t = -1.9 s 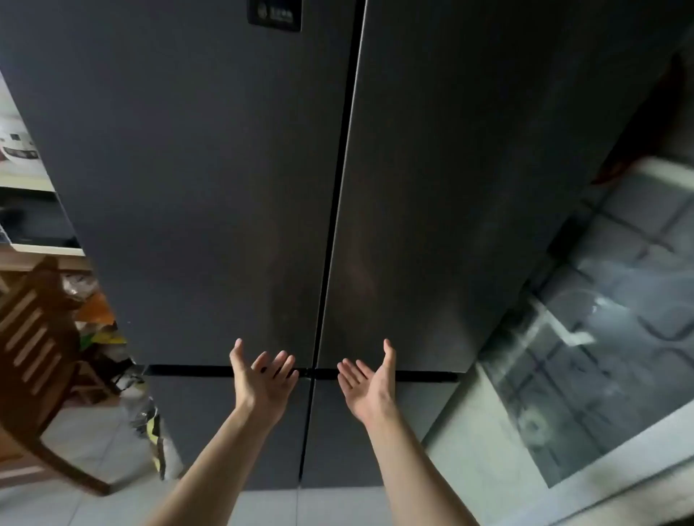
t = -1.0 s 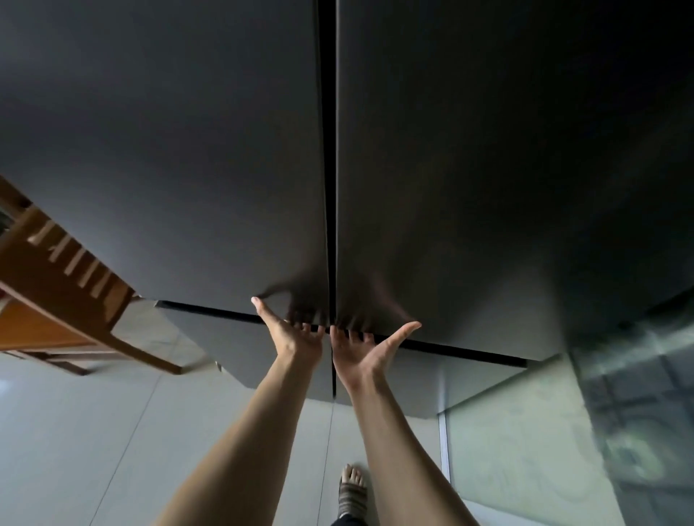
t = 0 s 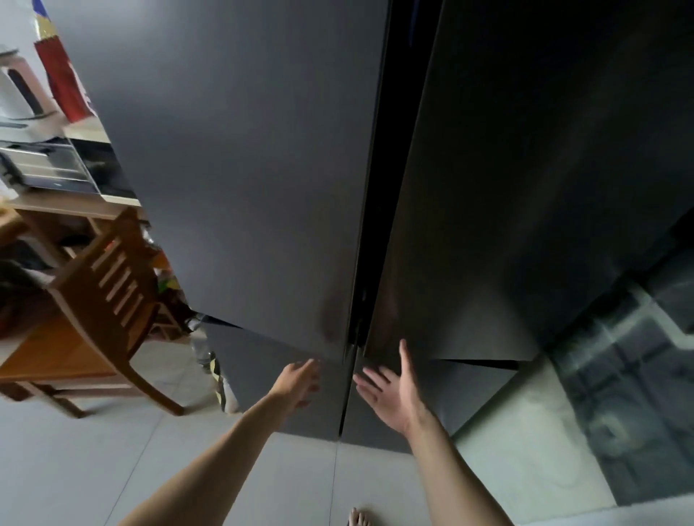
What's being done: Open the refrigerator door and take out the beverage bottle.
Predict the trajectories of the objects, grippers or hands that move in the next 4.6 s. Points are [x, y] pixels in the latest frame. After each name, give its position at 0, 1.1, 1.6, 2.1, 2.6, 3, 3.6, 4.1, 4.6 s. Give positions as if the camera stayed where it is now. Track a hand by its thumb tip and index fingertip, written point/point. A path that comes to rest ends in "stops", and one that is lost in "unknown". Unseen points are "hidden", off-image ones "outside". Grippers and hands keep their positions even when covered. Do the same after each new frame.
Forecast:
dark gray refrigerator door with display panel: [239, 152] [180, 79] outside outside outside outside hidden outside outside
dark refrigerator door with butterfly magnet: [520, 174] outside stops
left hand: [322, 355]/[325, 369] [288, 306]/[313, 278] [80, 318]/[144, 243] outside outside outside outside unknown
right hand: [396, 343]/[372, 364] [335, 224]/[350, 186] [87, 313]/[108, 245] outside outside outside unknown

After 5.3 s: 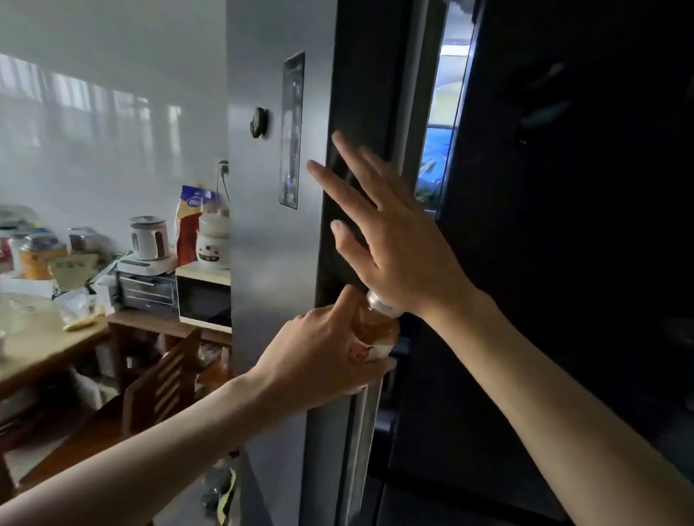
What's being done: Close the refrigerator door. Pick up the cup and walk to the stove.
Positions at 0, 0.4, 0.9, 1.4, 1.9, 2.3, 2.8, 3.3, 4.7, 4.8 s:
dark gray refrigerator door with display panel: [293, 249] [322, 249] [328, 247] [325, 245] [334, 243] [342, 242] [363, 238] [363, 238] hidden hidden
small clear beverage bottle: [371, 334] [379, 332] [362, 324] [378, 339] [393, 322] [397, 319] [319, 346] outside outside outside
white bottle cap: [383, 305] [409, 324] [385, 313] [399, 332] [409, 317] [412, 315] [328, 325] [15, 501] outside outside
left hand: [396, 360]/[374, 301] [391, 363]/[391, 297] [369, 353]/[371, 298] [381, 359]/[378, 313] [383, 342]/[391, 307] [387, 336]/[396, 306] [332, 365]/[312, 335] outside/[9, 508] outside outside
right hand: [335, 221]/[322, 163] [381, 242]/[383, 182] [379, 238]/[383, 188] [381, 253]/[381, 205] [400, 254]/[403, 208] [402, 255]/[408, 210] [348, 325]/[339, 310] [76, 470]/[75, 443] outside/[15, 317] outside/[8, 332]

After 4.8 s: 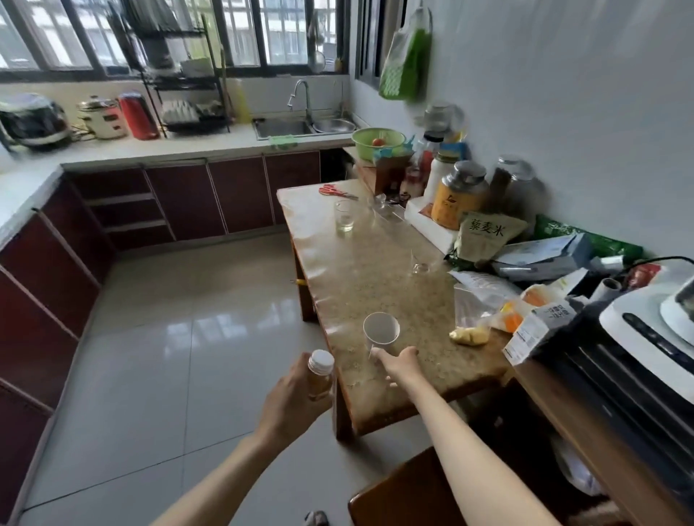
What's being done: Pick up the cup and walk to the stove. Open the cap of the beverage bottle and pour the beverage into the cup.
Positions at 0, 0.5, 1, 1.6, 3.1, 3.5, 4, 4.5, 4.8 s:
small clear beverage bottle: [318, 382] [333, 338] [264, 338] outside hidden hidden hidden hidden hidden
white bottle cap: [321, 361] [336, 323] [262, 319] outside hidden hidden hidden hidden hidden
white mug: [381, 332] [385, 334] [315, 314] outside hidden hidden hidden hidden hidden
left hand: [333, 398]/[321, 369] [342, 352]/[337, 327] [281, 345]/[262, 324] outside unknown
right hand: [368, 347]/[401, 355] [376, 336]/[366, 348] [323, 321]/[328, 338] outside unknown

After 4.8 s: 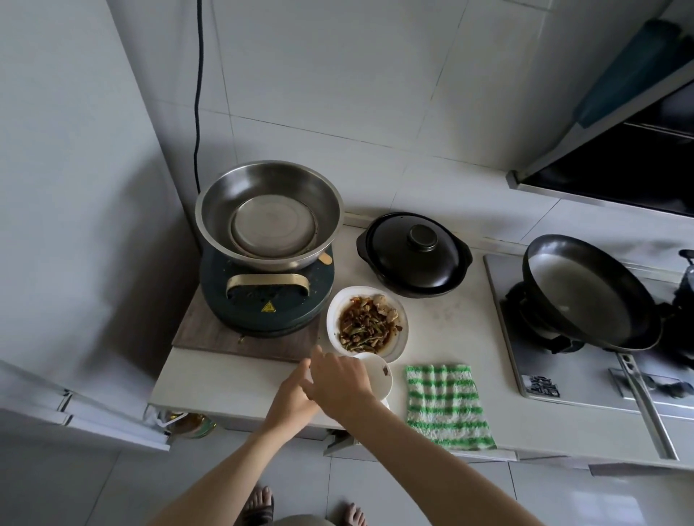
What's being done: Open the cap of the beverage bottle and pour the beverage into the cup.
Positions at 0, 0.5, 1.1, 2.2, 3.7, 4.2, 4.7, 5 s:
white bottle cap: hidden hidden hidden [312, 377] [424, 414] [418, 411] [412, 409] [410, 408]
left hand: [333, 382]/[326, 367] [330, 396]/[321, 374] [331, 393]/[325, 369] [333, 394]/[323, 374] [326, 396]/[336, 358] [321, 395]/[333, 359] [315, 392]/[328, 358] [318, 390]/[333, 355]
right hand: [300, 373]/[321, 359] [308, 383]/[308, 362] [298, 377]/[318, 356] [300, 376]/[317, 356] [415, 418]/[422, 400] [410, 416]/[416, 399] [406, 417]/[412, 397] [403, 414]/[409, 394]

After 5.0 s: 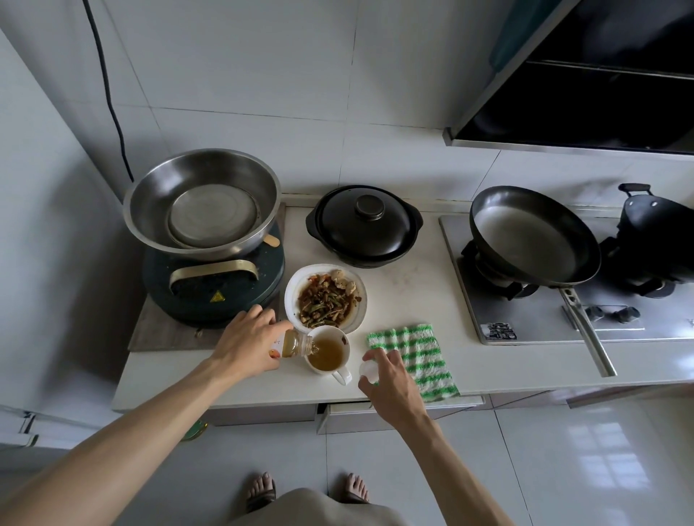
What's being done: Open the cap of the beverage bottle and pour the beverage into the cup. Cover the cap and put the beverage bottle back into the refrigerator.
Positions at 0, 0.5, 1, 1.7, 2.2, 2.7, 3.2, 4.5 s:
small clear beverage bottle: [285, 344] [288, 341] [290, 340] [284, 354] [278, 345] [268, 357] [272, 360] [226, 346]
white bottle cap: [368, 370] [366, 369] [365, 367] [359, 367] [304, 329] [291, 343] [292, 351] [241, 315]
left hand: [275, 367]/[287, 332] [274, 366]/[289, 330] [279, 360]/[294, 326] [282, 374]/[289, 339] [286, 371]/[292, 335] [275, 381]/[278, 339] [276, 388]/[283, 347] [248, 354]/[239, 326]
right hand: [361, 377]/[366, 357] [359, 377]/[363, 356] [358, 376]/[363, 355] [353, 376]/[356, 356] [302, 342]/[299, 314] [275, 336]/[305, 335] [275, 334]/[310, 354] [219, 339]/[252, 325]

